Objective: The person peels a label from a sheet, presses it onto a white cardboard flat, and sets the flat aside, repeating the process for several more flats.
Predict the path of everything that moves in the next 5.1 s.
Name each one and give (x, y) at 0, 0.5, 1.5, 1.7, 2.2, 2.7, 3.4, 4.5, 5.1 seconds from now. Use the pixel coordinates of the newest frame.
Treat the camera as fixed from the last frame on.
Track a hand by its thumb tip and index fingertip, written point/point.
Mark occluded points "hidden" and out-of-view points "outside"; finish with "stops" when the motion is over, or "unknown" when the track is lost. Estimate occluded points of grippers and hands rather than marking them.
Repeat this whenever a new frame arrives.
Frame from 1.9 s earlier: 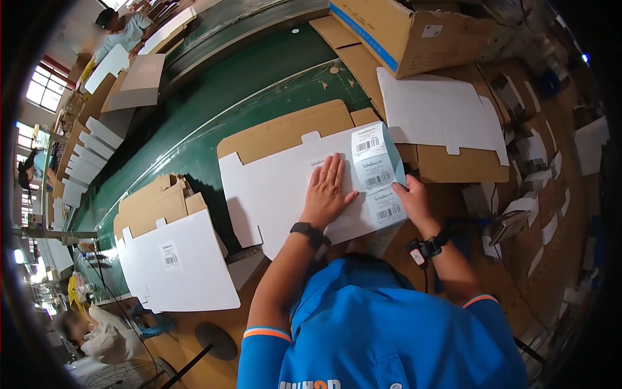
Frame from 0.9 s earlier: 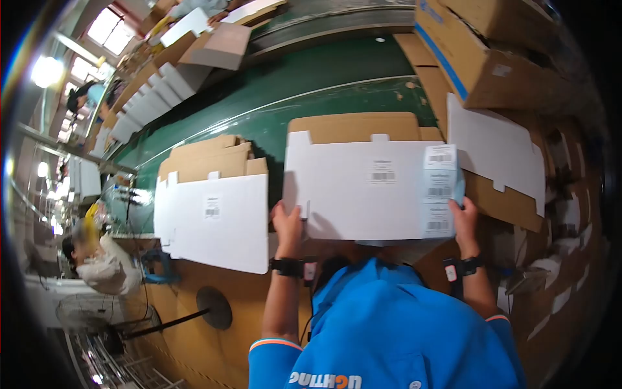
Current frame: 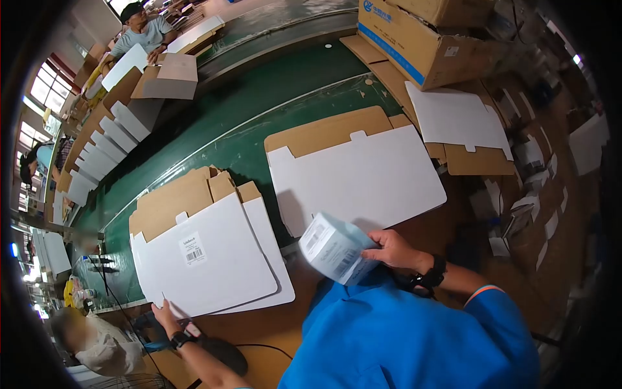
strip of barcode labels: (337, 249) (370, 225) (410, 211) (402, 208) (381, 200) (376, 200) (381, 199) (378, 186) (378, 186)
white cardboard flat: (202, 248) (189, 251) stops
left hand: (163, 306)/(151, 306) (273, 250)/(278, 243) (403, 206)/(401, 207) (392, 200)/(391, 201) (376, 193)/(372, 191) (365, 190)/(365, 190) (372, 182)/(375, 185) (353, 191)/(352, 186) (361, 189)/(362, 182)
right hand: (363, 254)/(357, 248) (396, 236)/(391, 227) (414, 201)/(411, 201) (406, 203)/(406, 205) (389, 201)/(395, 206) (383, 198)/(394, 207) (390, 200)/(391, 204) (382, 170)/(382, 179) (382, 170)/(383, 179)

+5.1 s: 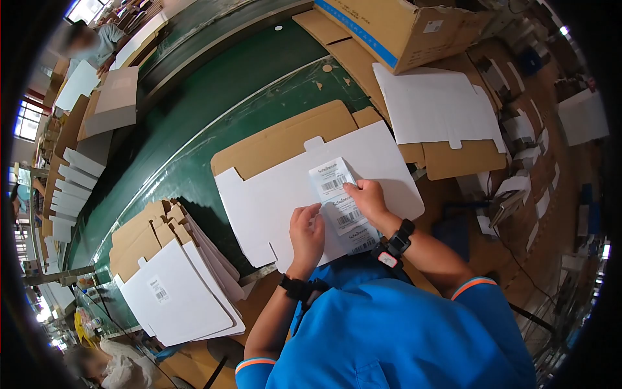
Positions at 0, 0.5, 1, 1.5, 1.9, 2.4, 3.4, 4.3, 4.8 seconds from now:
strip of barcode labels: (342, 203) (341, 204) (344, 205) (347, 208) (348, 212) (408, 225) (400, 184) (407, 182) (295, 270)
white cardboard flat: (312, 184) (312, 184) (312, 184) (312, 184) (312, 184) (312, 184) (313, 192) (307, 199) (190, 255)
left hand: (318, 216)/(319, 207) (316, 213)/(318, 204) (330, 204)/(329, 188) (346, 189)/(335, 168) (339, 184)/(335, 168) (350, 205)/(340, 175) (253, 242)/(234, 240) (237, 258)/(210, 246) (156, 335)/(149, 327)
right hand: (345, 185)/(347, 193) (345, 186)/(346, 193) (344, 185)/(349, 193) (346, 185)/(352, 193) (346, 198)/(352, 205) (415, 250)/(411, 246) (414, 191)/(415, 183) (417, 190)/(416, 186) (325, 269)/(321, 258)

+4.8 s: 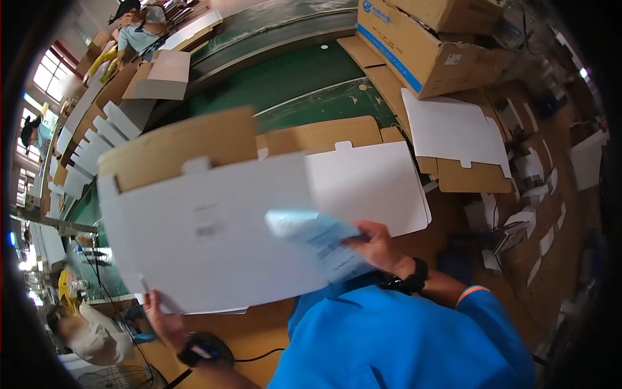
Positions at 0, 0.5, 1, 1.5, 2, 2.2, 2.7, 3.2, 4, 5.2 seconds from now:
strip of barcode labels: (319, 240) (330, 237) (357, 233) (382, 227) (362, 222) (357, 221) (355, 223) (355, 224) (357, 223) (357, 204)
white cardboard flat: (214, 222) (181, 262) stops
left hand: (154, 292)/(149, 283) (136, 296)/(129, 299) (359, 228)/(357, 217) (378, 220)/(373, 214) (357, 215)/(354, 211) (353, 212)/(350, 207) (345, 209)/(348, 210) (353, 210)/(352, 210) (349, 200)/(351, 204) (334, 206)/(336, 200)
right hand: (347, 242)/(344, 232) (354, 251)/(350, 247) (379, 254)/(374, 236) (393, 220)/(391, 220) (368, 221)/(372, 224) (363, 224)/(367, 227) (360, 228)/(361, 227) (361, 230)/(364, 232) (366, 221)/(365, 226) (362, 191)/(360, 195)

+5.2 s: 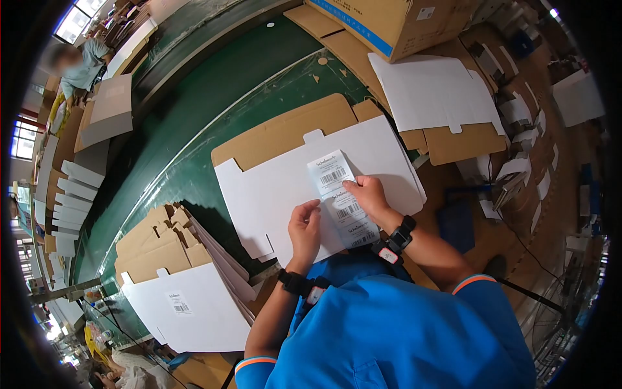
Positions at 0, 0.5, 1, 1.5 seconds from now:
left hand: (316, 210)/(317, 203) (319, 198)/(322, 190) (340, 185)/(332, 163) (344, 183)/(335, 161)

